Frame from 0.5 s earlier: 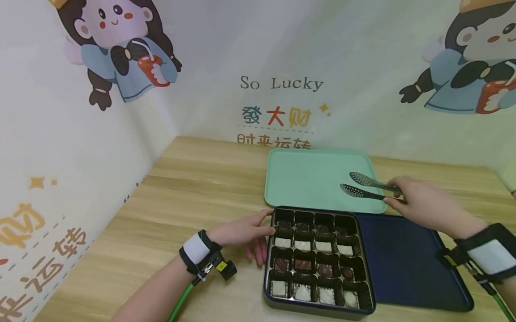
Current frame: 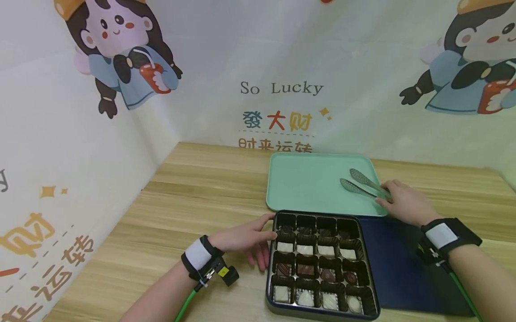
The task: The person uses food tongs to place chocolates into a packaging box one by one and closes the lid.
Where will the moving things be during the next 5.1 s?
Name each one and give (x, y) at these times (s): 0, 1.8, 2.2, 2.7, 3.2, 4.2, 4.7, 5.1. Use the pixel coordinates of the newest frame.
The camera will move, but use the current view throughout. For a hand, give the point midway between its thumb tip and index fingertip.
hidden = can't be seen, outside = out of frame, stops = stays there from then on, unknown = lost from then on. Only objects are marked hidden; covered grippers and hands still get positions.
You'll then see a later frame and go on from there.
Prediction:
dark blue square box lid: (410, 266) hidden (371, 258) (364, 248) (333, 247) (328, 258) stops

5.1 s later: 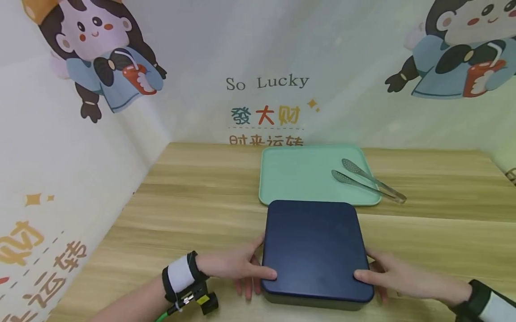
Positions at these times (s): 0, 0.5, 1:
left hand: (267, 235) (272, 201) (273, 203)
right hand: (340, 246) (333, 205) (335, 208)

